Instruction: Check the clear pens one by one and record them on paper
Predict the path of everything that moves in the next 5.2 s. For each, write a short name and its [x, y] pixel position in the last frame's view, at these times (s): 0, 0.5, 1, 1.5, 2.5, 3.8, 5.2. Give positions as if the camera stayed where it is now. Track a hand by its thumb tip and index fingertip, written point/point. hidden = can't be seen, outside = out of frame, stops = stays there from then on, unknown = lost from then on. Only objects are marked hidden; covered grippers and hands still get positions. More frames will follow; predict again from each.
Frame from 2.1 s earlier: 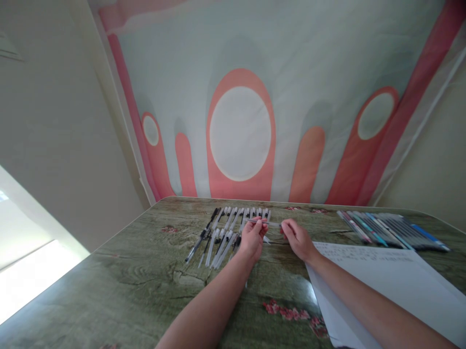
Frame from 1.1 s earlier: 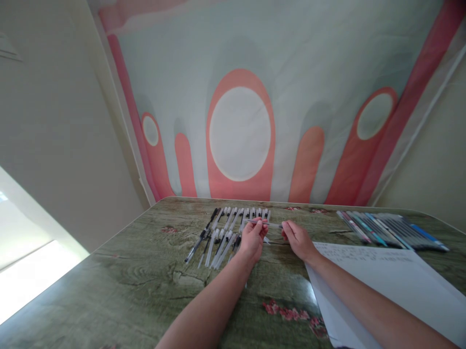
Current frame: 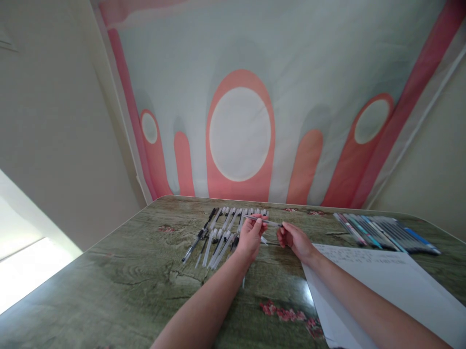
clear pen with black end: [265, 221] [281, 224] [299, 219] [314, 209] [415, 248] stops
left hand: [262, 220]/[260, 217] [280, 229]/[283, 230] [316, 276]/[314, 256] [318, 295]/[319, 266] [312, 280]/[313, 265] stops
right hand: [284, 223]/[284, 234] [285, 223]/[275, 220] [294, 215]/[293, 216] [306, 207]/[303, 208] [388, 245]/[391, 252] stops

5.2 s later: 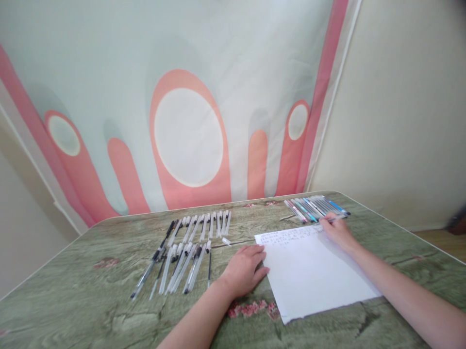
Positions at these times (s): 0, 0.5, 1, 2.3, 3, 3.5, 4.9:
clear pen with black end: [335, 217] [335, 217] [342, 218] [258, 230] [257, 231] [258, 228] [259, 227]
left hand: [268, 271]/[270, 256] [268, 271]/[269, 256] [269, 272]/[270, 257] [217, 246]/[217, 247] [224, 247]/[224, 249] [244, 238]/[241, 240] [227, 232]/[228, 230]
right hand: [322, 220]/[323, 223] [323, 220]/[324, 224] [322, 217]/[324, 220] [254, 226]/[250, 229] [253, 226]/[249, 230] [256, 224]/[253, 226] [258, 223]/[254, 223]

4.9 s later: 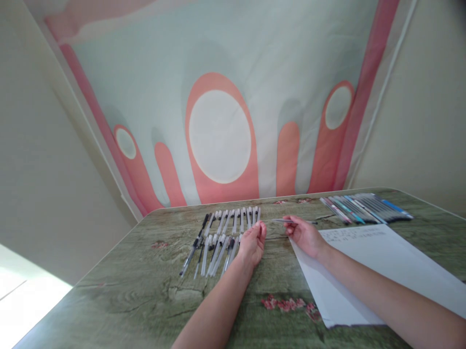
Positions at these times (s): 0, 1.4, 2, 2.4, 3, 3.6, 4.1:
right hand: [292, 219]/[287, 218] [285, 225]/[280, 222] stops

